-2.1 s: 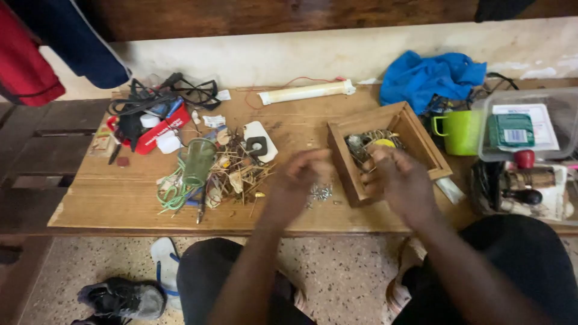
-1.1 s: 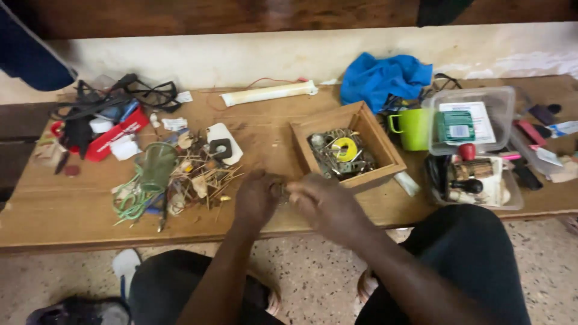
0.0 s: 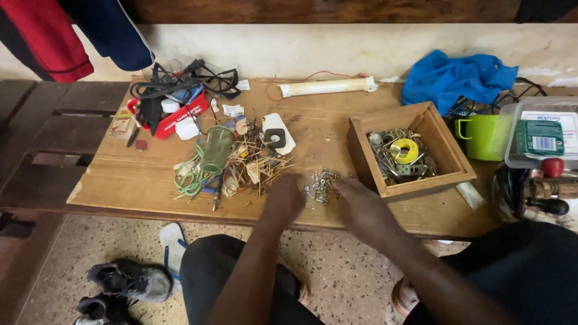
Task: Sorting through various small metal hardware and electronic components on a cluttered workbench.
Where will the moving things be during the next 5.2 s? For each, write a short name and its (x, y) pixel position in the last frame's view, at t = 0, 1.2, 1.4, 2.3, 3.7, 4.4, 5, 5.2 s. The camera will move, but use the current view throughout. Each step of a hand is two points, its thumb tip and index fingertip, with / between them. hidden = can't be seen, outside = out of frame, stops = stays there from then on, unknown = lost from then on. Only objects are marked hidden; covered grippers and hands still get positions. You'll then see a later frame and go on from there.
open wooden box: (411, 152) (402, 160) stops
left hand: (302, 192)/(301, 181) (296, 207)/(299, 208) (281, 205)/(283, 198) (277, 192)/(281, 190) (274, 189)/(279, 182) (280, 189)/(281, 182) (303, 189)/(304, 190) (302, 181)/(296, 183)
right hand: (349, 210)/(333, 184) (455, 148)/(459, 140) (354, 205)/(361, 186) (302, 180)/(315, 177) (407, 112)/(415, 126) (377, 153)/(384, 155) (324, 219)/(325, 188) (316, 191)/(305, 173)

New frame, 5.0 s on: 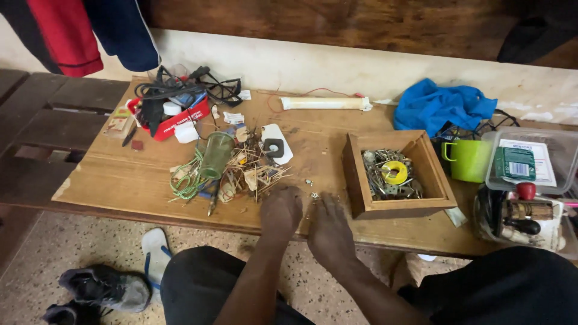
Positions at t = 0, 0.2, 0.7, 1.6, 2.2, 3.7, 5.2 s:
left hand: (298, 196)/(298, 198) (298, 188)/(291, 191) (295, 193)/(292, 191) (292, 195)/(293, 192) (291, 199)/(297, 187) (304, 201)/(307, 196) (300, 221)/(298, 218)
right hand: (318, 227)/(319, 197) (313, 198)/(302, 180) (310, 207)/(324, 194) (311, 200)/(310, 183) (322, 207)/(313, 190) (311, 198)/(307, 189) (330, 219)/(324, 212)

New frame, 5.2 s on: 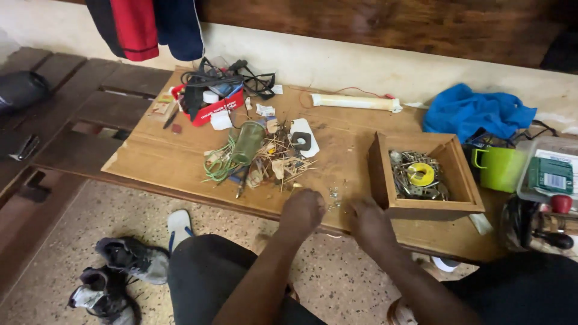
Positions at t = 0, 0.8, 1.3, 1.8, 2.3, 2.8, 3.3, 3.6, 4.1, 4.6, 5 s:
bunch of small silver screws: (334, 197) (332, 196) (345, 182) hidden hidden hidden hidden hidden hidden hidden hidden
left hand: (322, 213)/(321, 210) (326, 200)/(325, 199) (342, 179)/(343, 178) (369, 153)/(382, 149) (320, 194)/(320, 197) (330, 202)/(329, 202) (325, 186)/(327, 188) (317, 188)/(311, 194) (325, 198)/(324, 197) (323, 203)/(319, 201) (319, 201)/(318, 200)
right hand: (352, 213)/(347, 206) (331, 199)/(329, 193) (345, 182)/(345, 175) (443, 167)/(442, 155) (349, 181)/(349, 180) (330, 175)/(333, 173) (348, 172)/(353, 172) (428, 157)/(424, 153) (337, 190)/(331, 195) (342, 210)/(342, 197) (336, 198)/(330, 194)

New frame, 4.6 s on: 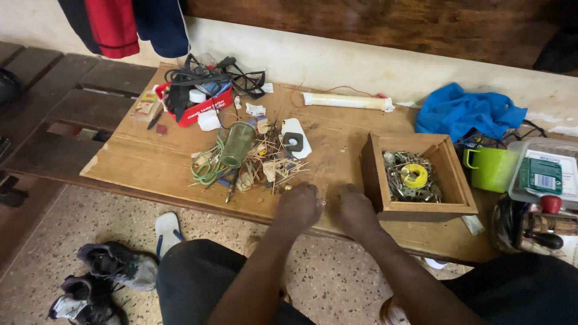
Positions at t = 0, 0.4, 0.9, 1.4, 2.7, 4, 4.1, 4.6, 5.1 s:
left hand: (316, 207)/(312, 204) (312, 205)/(311, 203) (317, 207)/(313, 204) (305, 195)/(299, 198) (320, 213)/(315, 206) (309, 214)/(311, 210) (313, 216)/(315, 212) (314, 213)/(310, 208) (410, 173)/(398, 172)
right hand: (335, 213)/(335, 200) (330, 202)/(323, 197) (329, 205)/(329, 200) (436, 172)/(431, 177) (435, 187)/(435, 175) (449, 192)/(443, 184) (450, 192)/(444, 183) (477, 184)/(473, 183) (476, 185)/(471, 179)

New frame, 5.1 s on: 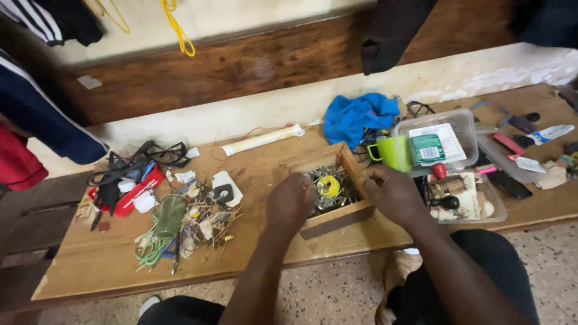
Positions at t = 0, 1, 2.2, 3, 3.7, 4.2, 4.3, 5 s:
open wooden box: (327, 190) (319, 189) (320, 189) (324, 189) (319, 191) (315, 187) (315, 187) (321, 185)
clear plastic container with packets: (437, 143) (437, 143) (437, 143) (437, 143) (422, 141) (476, 108) (496, 113) (493, 111)
left hand: (314, 187)/(308, 189) (344, 178)/(334, 158) (341, 227)/(337, 203) (346, 208)/(334, 212) (329, 202)/(325, 210) (327, 196)/(323, 219) (328, 199)/(320, 219) (330, 201)/(327, 217)
right hand: (363, 179)/(362, 174) (363, 199)/(366, 184) (362, 210)/(364, 190) (513, 158)/(508, 154) (463, 144)/(471, 135) (515, 121)/(508, 132) (526, 122)/(534, 128) (436, 137)/(441, 127)

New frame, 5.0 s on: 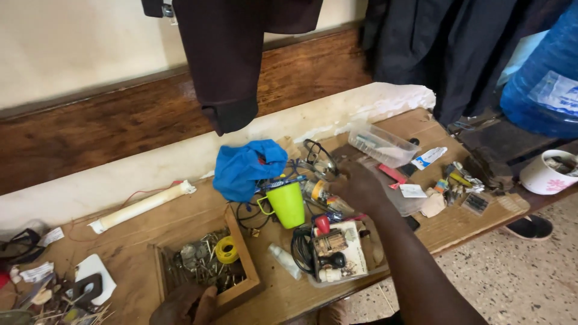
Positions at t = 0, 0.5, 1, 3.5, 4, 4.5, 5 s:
open wooden box: (205, 264) (211, 268) (174, 292) (164, 299) (164, 299) (163, 288) (182, 273)
lime green plastic mug: (286, 205) (286, 205) (287, 212) outside outside hidden hidden
blue cloth: (248, 168) (248, 168) (248, 168) (248, 168) (248, 168) (238, 171) (213, 177)
left hand: (213, 286)/(211, 306) (240, 308)/(221, 292) outside/(184, 322) outside unknown
right hand: (327, 185)/(334, 172) (318, 185)/(317, 180) (286, 210)/(285, 186) (226, 282)/(245, 247) (228, 242)/(232, 240) (254, 170)/(266, 155) (189, 210)/(180, 199)

